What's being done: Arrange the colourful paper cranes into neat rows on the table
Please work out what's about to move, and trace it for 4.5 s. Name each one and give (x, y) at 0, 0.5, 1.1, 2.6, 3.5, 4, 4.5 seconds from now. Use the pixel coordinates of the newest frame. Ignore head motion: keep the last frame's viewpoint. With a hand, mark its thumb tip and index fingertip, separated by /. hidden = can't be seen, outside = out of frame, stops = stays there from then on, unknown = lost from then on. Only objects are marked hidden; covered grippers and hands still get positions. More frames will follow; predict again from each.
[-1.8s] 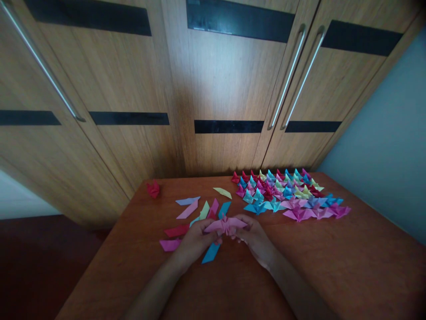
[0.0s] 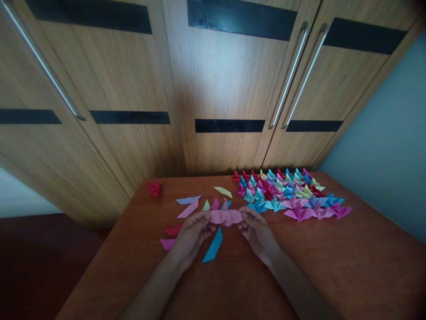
light pink paper crane: (226, 218) (226, 219) (219, 214) (269, 219) (273, 214) stops
left hand: (212, 215)/(215, 218) (214, 216)/(216, 221) (210, 213)/(212, 215) (221, 224)/(223, 222) (221, 225)/(224, 224) stops
right hand: (244, 214)/(241, 211) (245, 212)/(242, 211) (244, 213)/(244, 214) (275, 230)/(276, 231) (278, 221)/(281, 224) (279, 221)/(282, 221) (281, 222)/(283, 223)

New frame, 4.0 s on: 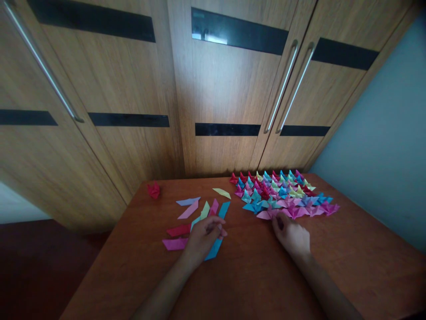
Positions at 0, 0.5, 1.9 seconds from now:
right hand: (275, 220)/(277, 220) (277, 221)/(279, 221) (225, 228)/(226, 234)

